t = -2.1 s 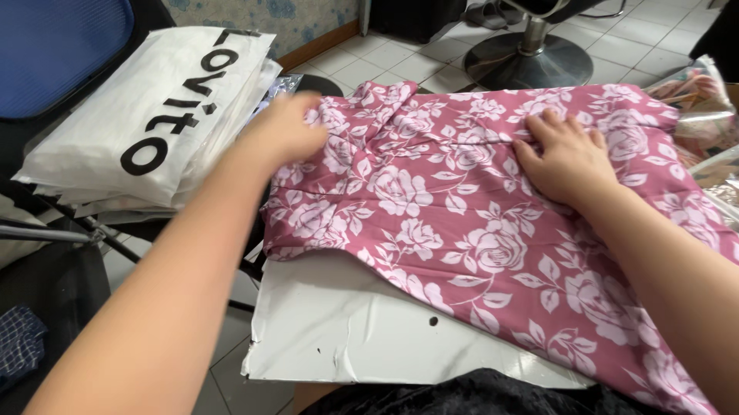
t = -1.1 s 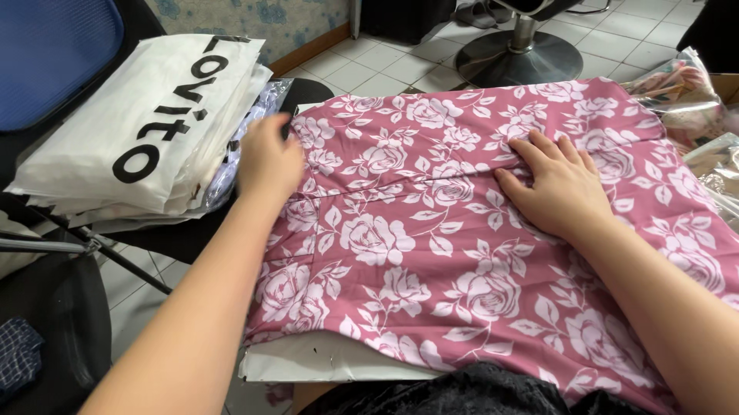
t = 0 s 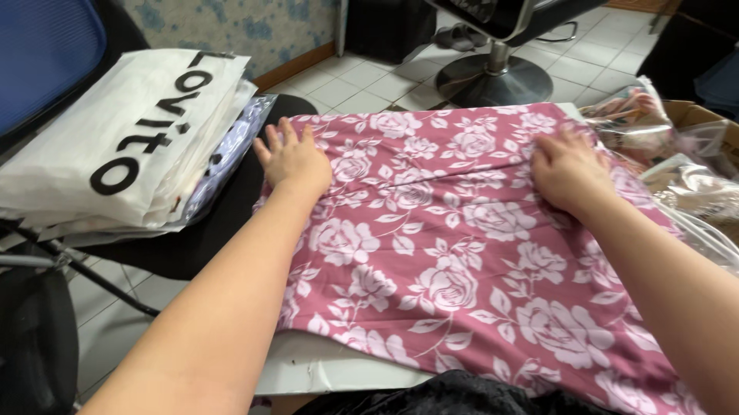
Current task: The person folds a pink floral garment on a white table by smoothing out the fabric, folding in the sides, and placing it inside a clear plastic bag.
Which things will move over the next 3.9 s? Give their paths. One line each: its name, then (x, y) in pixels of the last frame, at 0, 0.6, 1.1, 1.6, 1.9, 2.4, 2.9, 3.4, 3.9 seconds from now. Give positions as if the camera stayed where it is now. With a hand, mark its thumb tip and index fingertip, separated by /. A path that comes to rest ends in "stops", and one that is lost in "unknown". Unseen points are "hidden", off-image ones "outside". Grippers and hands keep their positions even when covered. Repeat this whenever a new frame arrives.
pink floral garment: (456, 225) (456, 227) (472, 220) (449, 234) (431, 246) (442, 241) (466, 224) (459, 201) (471, 199)
left hand: (324, 152)/(306, 121) (523, 151)/(530, 146) (476, 132)/(487, 122) (338, 180)/(317, 146) (338, 216)/(322, 178) (348, 197)/(332, 159) (396, 160)/(383, 127) (352, 132)/(349, 118) (286, 122)/(286, 118)
right hand: (541, 152)/(557, 134) (619, 139)/(626, 139) (559, 135)/(563, 107) (507, 208)/(522, 197) (409, 210)/(416, 171) (493, 167)/(514, 138) (465, 180)/(490, 144) (462, 137)/(479, 108) (464, 161)/(477, 131)

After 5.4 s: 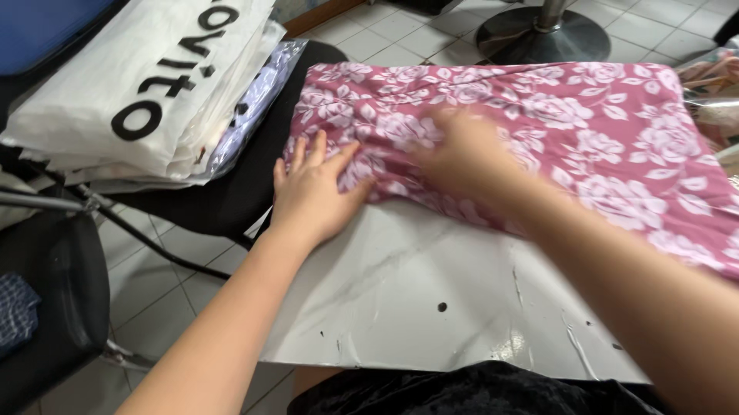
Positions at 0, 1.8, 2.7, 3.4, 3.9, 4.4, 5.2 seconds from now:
pink floral garment: (508, 144) (540, 144) (512, 176) (506, 163) (516, 150) (509, 147) (520, 143)
left hand: (375, 185)/(356, 142) (303, 142)/(309, 141) (304, 170)/(302, 168) (318, 164)/(310, 166) (314, 165)/(312, 152) (241, 147)/(252, 145) (328, 134)/(325, 107)
right hand: (415, 148)/(430, 131) outside (575, 180)/(570, 149) (546, 130)/(561, 93) (437, 166)/(451, 120) (452, 160)/(467, 119) (440, 163)/(437, 122)

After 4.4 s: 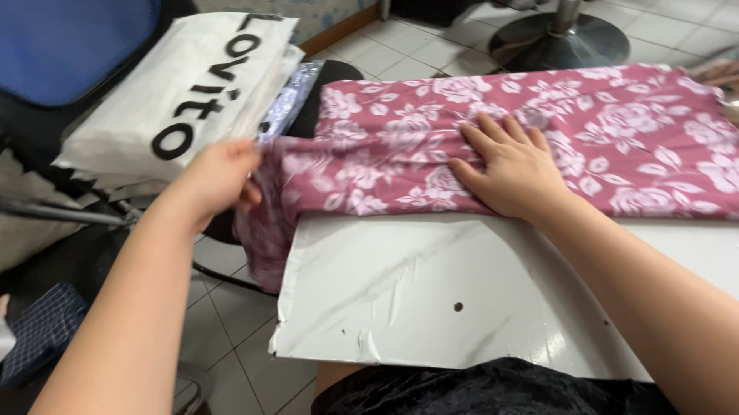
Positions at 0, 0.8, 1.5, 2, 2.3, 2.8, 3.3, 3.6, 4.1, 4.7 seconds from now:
pink floral garment: (508, 148) (519, 144) (493, 148) (494, 150) (508, 180) (522, 166) (488, 174) (489, 165) (494, 171) (467, 170)
left hand: (255, 162)/(265, 160) (336, 145)/(331, 121) (358, 157)/(350, 133) (353, 165)/(347, 139) (342, 180)/(341, 152) (456, 164)/(452, 135) (634, 106)/(624, 101) (608, 109)/(599, 103) (540, 132)/(530, 127) (521, 138)/(507, 138)
right hand: (454, 163)/(467, 123) (443, 167)/(438, 128) (585, 133)/(600, 103) (438, 149)/(442, 117) (438, 194)/(449, 156) (549, 168)/(553, 127) (668, 195)/(676, 159) (677, 194)/(682, 161) (669, 196)/(691, 167) (597, 162)/(643, 126)

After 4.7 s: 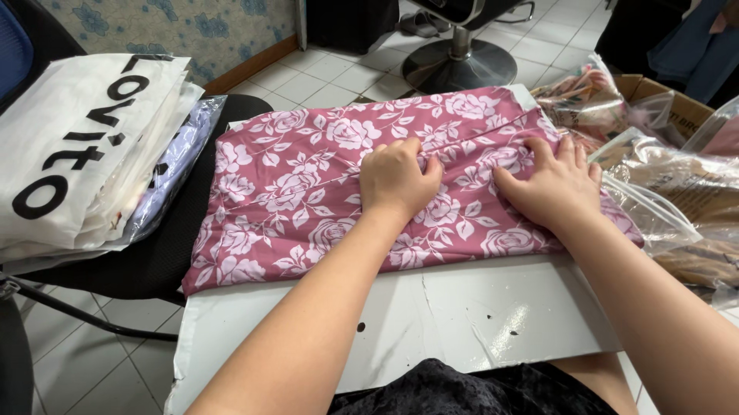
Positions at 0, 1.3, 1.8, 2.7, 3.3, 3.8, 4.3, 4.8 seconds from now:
pink floral garment: (387, 190) (409, 190) (405, 186) (399, 190) (396, 185) (405, 184) (414, 203) (435, 223)
left hand: (428, 157)/(416, 158) (529, 134)/(522, 124) (498, 152)/(515, 150) (506, 126)/(495, 107) (496, 169)/(501, 157) (337, 171)/(316, 140) (351, 190)/(330, 153) (290, 157)/(274, 133)
right hand: (497, 173)/(531, 138) (545, 155)/(541, 153) (595, 148)/(595, 136) (596, 128)/(595, 116) (504, 173)/(533, 141) (415, 166)/(431, 127) (412, 182)/(419, 146) (429, 208)/(441, 169)

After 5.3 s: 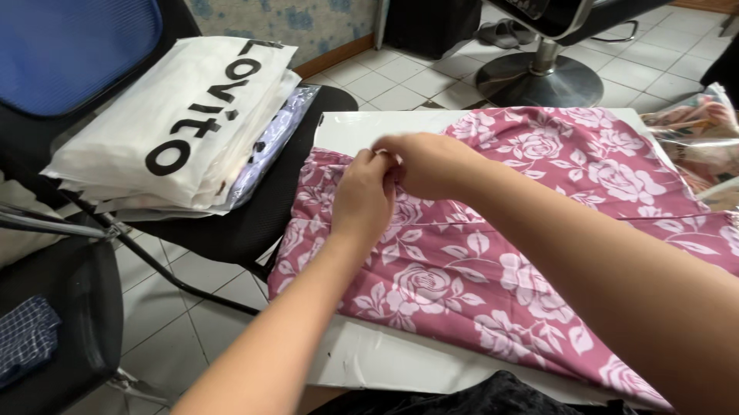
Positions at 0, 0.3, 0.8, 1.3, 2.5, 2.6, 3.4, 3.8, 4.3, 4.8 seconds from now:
pink floral garment: (485, 236) (485, 242) (492, 245) (494, 204) (496, 197) (498, 195) (496, 188) (495, 185) stops
left hand: (388, 171)/(390, 164) (381, 173)/(380, 163) (376, 173)/(378, 167) (329, 166)/(330, 158) (317, 170)/(321, 152) (316, 171)/(319, 154) (325, 169)/(325, 159) (335, 180)/(341, 166) (337, 179)/(340, 167) (344, 181)/(344, 168)
right hand: (402, 180)/(387, 155) (473, 171)/(481, 164) (574, 232)/(605, 207) (583, 163)/(587, 138) (602, 168)/(605, 148) (601, 169)/(606, 148) (582, 184)/(606, 163) (588, 168)/(618, 145) (593, 204)/(638, 178) (527, 198)/(554, 156)

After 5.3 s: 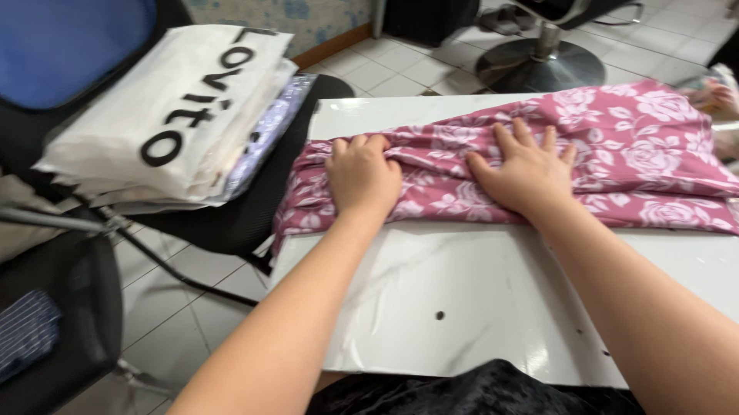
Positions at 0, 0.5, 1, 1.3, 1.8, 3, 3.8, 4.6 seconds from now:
pink floral garment: (497, 171) (500, 176) (499, 174) (482, 161) (484, 145) (483, 152) (474, 162) (496, 166)
left hand: (388, 160)/(386, 146) (425, 148)/(432, 144) (352, 145)/(358, 123) (371, 150)/(367, 130) (309, 145)/(272, 107) (235, 176)/(283, 205) (246, 186)/(230, 178) (426, 189)/(412, 188)
right hand: (470, 158)/(499, 121) (559, 161)/(587, 128) (570, 158)/(596, 128) (566, 145)/(581, 112) (442, 166)/(444, 158) (429, 202)/(428, 190) (430, 194)/(426, 184) (448, 161)/(440, 160)

